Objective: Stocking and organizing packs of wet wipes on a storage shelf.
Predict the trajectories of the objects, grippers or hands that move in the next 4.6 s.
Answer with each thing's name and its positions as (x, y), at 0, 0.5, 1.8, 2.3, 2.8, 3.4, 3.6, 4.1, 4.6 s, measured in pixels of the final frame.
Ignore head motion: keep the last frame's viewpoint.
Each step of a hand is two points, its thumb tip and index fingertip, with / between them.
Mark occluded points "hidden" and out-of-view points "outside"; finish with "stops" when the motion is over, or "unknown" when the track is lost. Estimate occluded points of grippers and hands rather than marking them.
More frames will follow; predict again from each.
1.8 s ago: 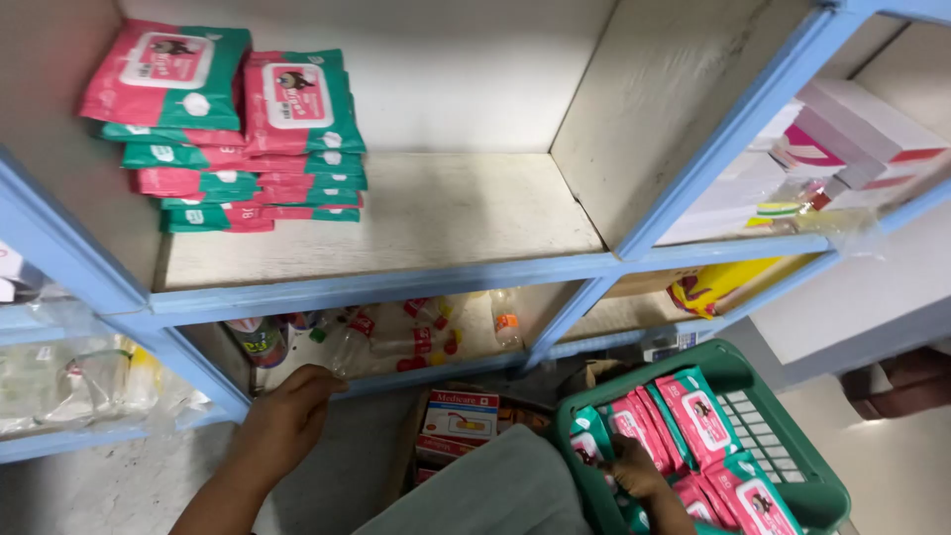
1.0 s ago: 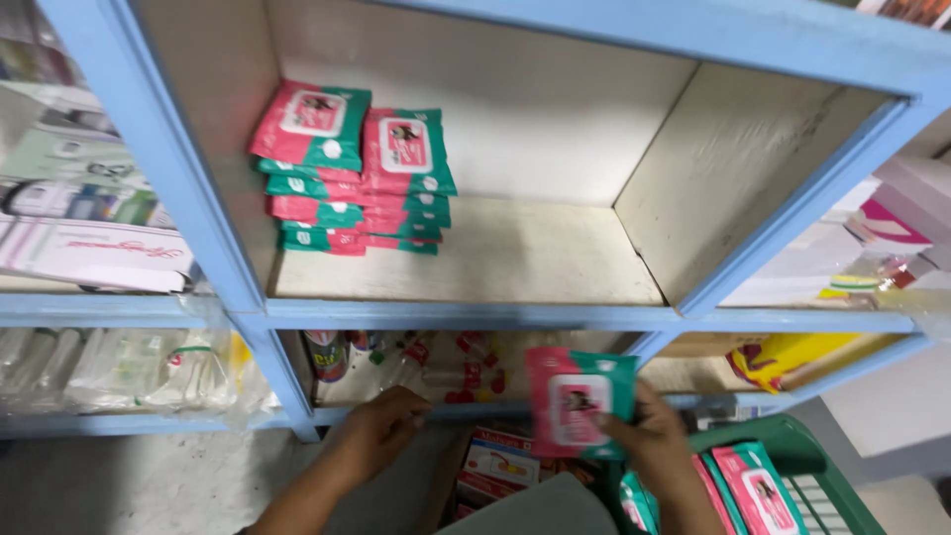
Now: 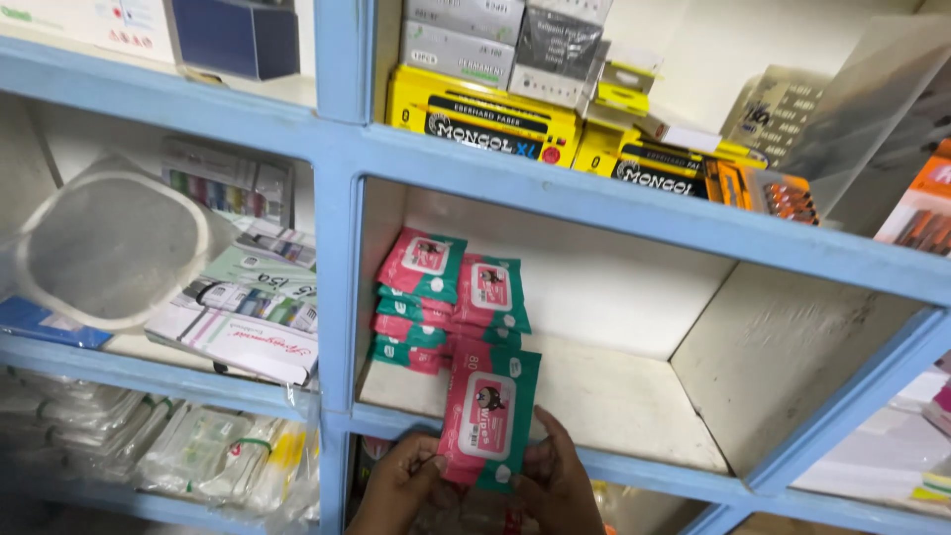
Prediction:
pink and teal wet wipes pack: (487, 413) (500, 309) (486, 261) (487, 267) (481, 280) (500, 270) stops
left hand: (444, 460)/(449, 455) (455, 354)/(461, 349) (436, 387)/(450, 370) unknown
right hand: (515, 484)/(540, 411) (525, 372)/(527, 346) (505, 270)/(499, 258) (474, 263)/(474, 252) (491, 266)/(486, 251) outside outside outside outside

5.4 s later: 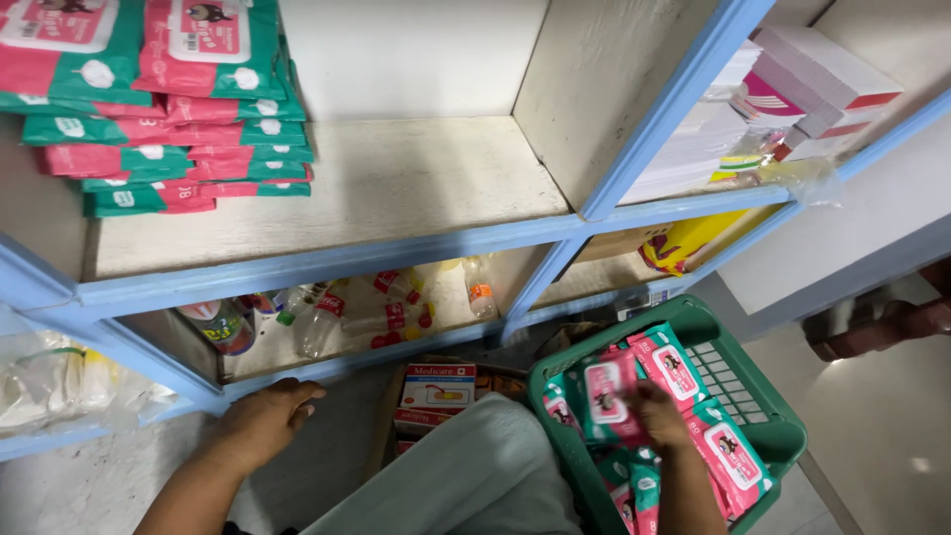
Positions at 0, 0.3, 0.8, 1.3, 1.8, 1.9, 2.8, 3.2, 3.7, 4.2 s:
pink and teal wet wipes pack: (609, 395) (640, 360) (399, 301) (329, 285) (366, 242) (371, 230) (360, 171) (348, 152) (338, 139) (345, 153)
left hand: (309, 410)/(321, 393) (314, 403)/(327, 382) (320, 377)/(331, 355) (280, 352)/(278, 329) (323, 303)/(328, 267) (330, 292)/(336, 256) (377, 257)/(345, 223) (373, 226)/(338, 209) (341, 210)/(325, 184) (303, 288)/(311, 229)
right hand: (622, 393)/(628, 387) (661, 368)/(659, 350) (436, 302)/(425, 283) (366, 308)/(361, 270) (412, 267)/(410, 236) (414, 252)/(411, 226) (397, 210)/(387, 189) (377, 183)/(373, 154) (362, 168)/(363, 139) (454, 213)/(449, 205)

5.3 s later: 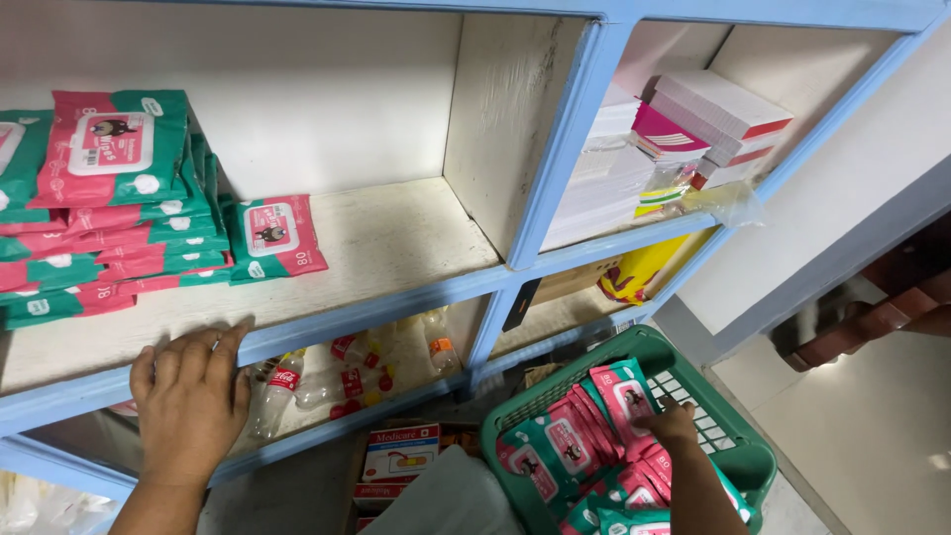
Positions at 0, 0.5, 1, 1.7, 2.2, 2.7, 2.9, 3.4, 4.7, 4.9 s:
pink and teal wet wipes pack: (629, 398) (602, 427) (529, 418) (270, 384) (174, 378) (125, 316) (52, 280) outside outside outside
left hand: (243, 378)/(236, 327) (237, 380)/(234, 327) (233, 396)/(242, 347) (242, 435)/(238, 387) (130, 421)/(108, 375) (96, 383)/(98, 354) (37, 351)/(34, 321) outside outside (106, 401)/(111, 366)
right hand: (634, 421)/(659, 399) (618, 432)/(620, 429) unknown

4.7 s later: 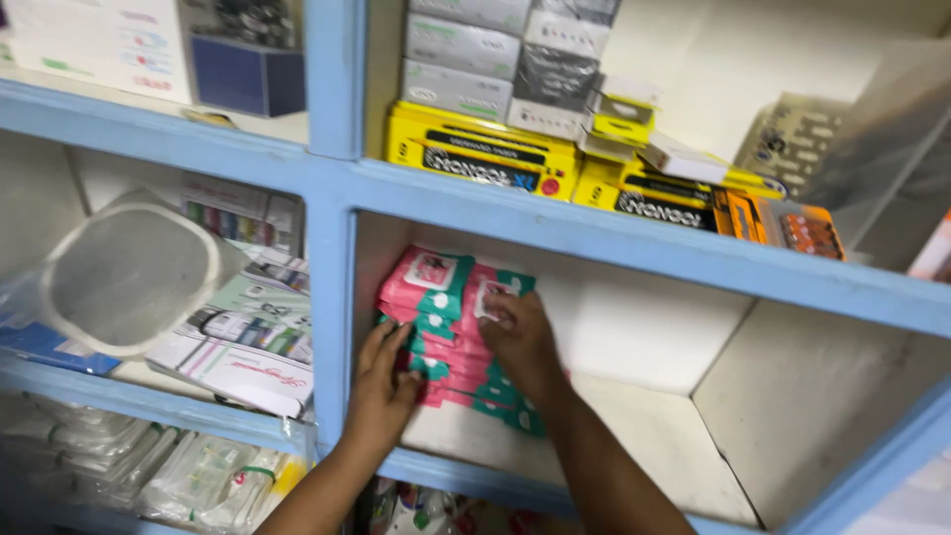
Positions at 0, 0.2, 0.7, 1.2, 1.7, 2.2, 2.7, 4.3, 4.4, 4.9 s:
pink and teal wet wipes pack: hidden hidden outside outside outside outside outside (515, 492) (517, 472) (508, 348)
left hand: (412, 375)/(404, 325) (419, 476)/(435, 452) outside outside outside outside outside outside/(476, 505) (454, 525)/(476, 494) (464, 398)/(481, 370)
right hand: (485, 326)/(488, 309) (623, 443)/(617, 424) outside outside outside unknown

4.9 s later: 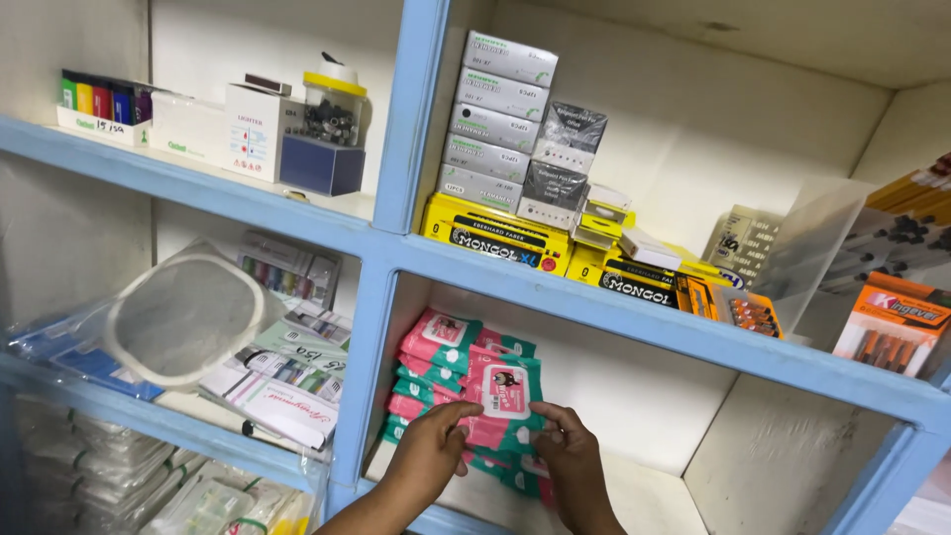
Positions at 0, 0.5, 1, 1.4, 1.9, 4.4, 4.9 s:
pink and teal wet wipes pack: (504, 395) (505, 364) (503, 350) stops
left hand: (463, 433)/(479, 410) (469, 403)/(484, 369) (479, 420)/(495, 370) (457, 512)/(478, 492) outside outside outside
right hand: (532, 438)/(530, 409) (517, 403)/(527, 379) (515, 385)/(521, 363) (534, 416)/(540, 377) outside unknown

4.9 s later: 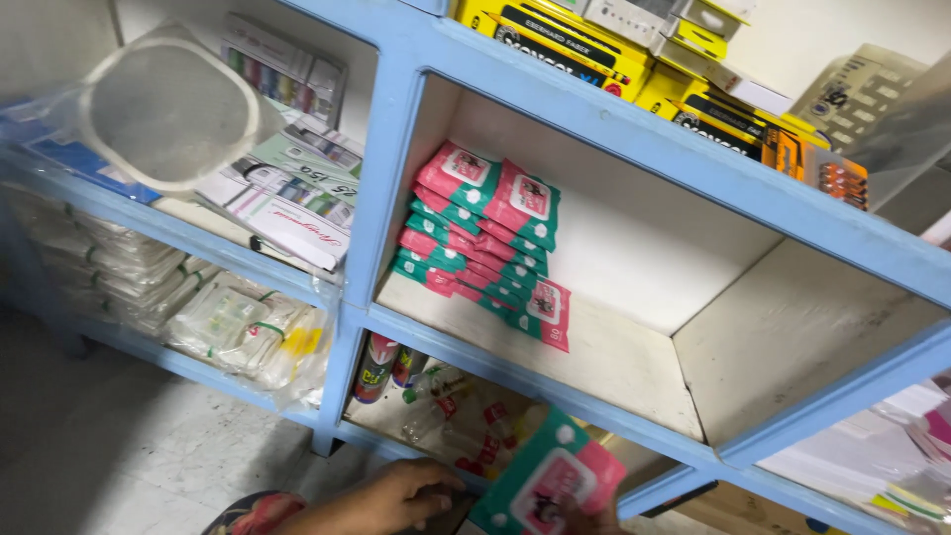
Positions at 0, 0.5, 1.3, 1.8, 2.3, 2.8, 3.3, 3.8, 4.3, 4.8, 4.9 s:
pink and teal wet wipes pack: hidden (492, 457) (475, 460) (477, 401) (481, 368) (485, 242) (472, 172) (470, 152) (471, 146) stops
left hand: (444, 509)/(457, 493) (428, 482)/(436, 445) (411, 483)/(433, 439) (420, 436)/(433, 407) (431, 393)/(444, 381) (430, 268)/(447, 256) (448, 242)/(453, 201) (453, 244)/(458, 181) (440, 264)/(450, 211) (413, 389)/(426, 369) (408, 410)/(425, 391)

